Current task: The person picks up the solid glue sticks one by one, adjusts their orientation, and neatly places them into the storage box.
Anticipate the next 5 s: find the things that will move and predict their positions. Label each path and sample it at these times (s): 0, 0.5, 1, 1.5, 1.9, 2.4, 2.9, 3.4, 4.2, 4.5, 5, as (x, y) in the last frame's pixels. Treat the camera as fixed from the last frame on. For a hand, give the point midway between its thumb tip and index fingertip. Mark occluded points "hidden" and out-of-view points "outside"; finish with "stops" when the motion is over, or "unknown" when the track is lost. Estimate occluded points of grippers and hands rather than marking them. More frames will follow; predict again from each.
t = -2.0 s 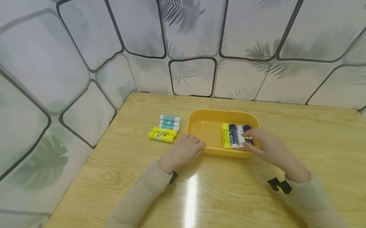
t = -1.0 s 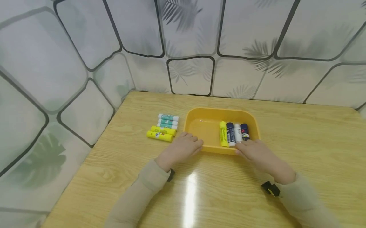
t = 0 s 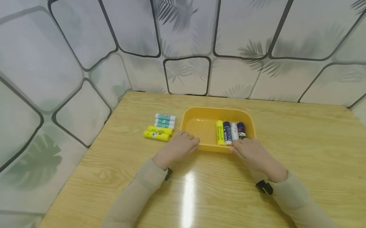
left hand: (198, 146) (198, 143) (198, 140) (198, 139) (199, 140) (198, 140) (198, 140) (198, 135) (171, 130) (163, 135) (158, 138)

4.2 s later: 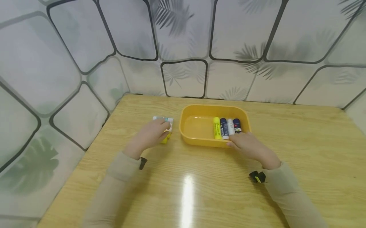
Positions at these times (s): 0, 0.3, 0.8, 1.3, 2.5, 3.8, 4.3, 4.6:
yellow glue stick with cartoon label: (157, 139) (157, 139) (156, 138) (156, 141) (162, 144) (201, 115) (209, 125) (212, 128)
left hand: (168, 132) (161, 137) (156, 140) (157, 141) (162, 147) (201, 112) (209, 125) (212, 127)

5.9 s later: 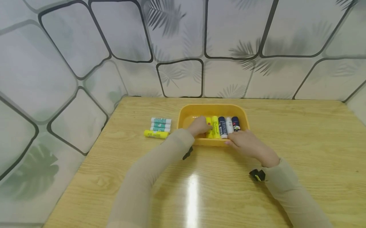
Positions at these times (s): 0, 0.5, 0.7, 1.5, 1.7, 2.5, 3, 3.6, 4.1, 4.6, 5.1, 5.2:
left hand: (210, 127) (209, 128) (209, 127) (209, 127) (209, 127) (208, 127) (207, 128) (206, 125) (202, 118) (179, 121) (165, 125) (164, 126)

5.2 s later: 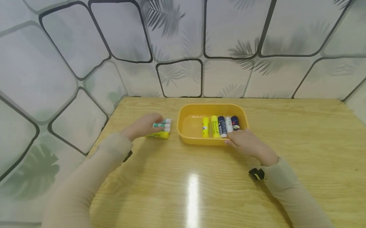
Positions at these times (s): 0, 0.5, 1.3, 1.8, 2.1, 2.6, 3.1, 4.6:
yellow glue stick: (157, 134) (157, 134) (157, 135) (157, 135) (157, 135) (157, 135) (159, 138) (171, 113)
left hand: (164, 126) (160, 134) (161, 137) (161, 137) (162, 136) (162, 137) (162, 139) (174, 113)

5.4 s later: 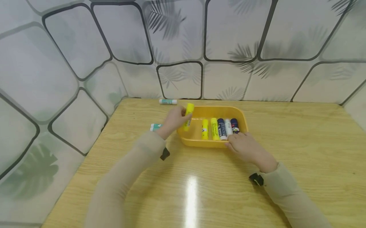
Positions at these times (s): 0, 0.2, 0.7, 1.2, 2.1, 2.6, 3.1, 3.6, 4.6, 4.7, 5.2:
yellow glue stick: (188, 117) (190, 120) (192, 125) (195, 128) (197, 129) (197, 130) (201, 130) stops
left hand: (189, 114) (191, 117) (193, 120) (196, 126) (197, 129) (198, 130) (199, 130) (200, 129) stops

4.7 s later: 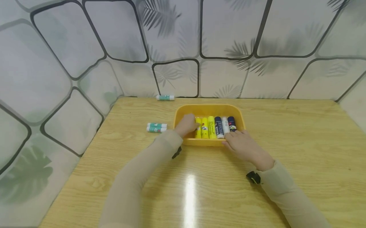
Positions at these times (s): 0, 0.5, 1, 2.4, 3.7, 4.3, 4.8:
left hand: (198, 126) (197, 125) (197, 125) (186, 113) (162, 123) (162, 128) (163, 131)

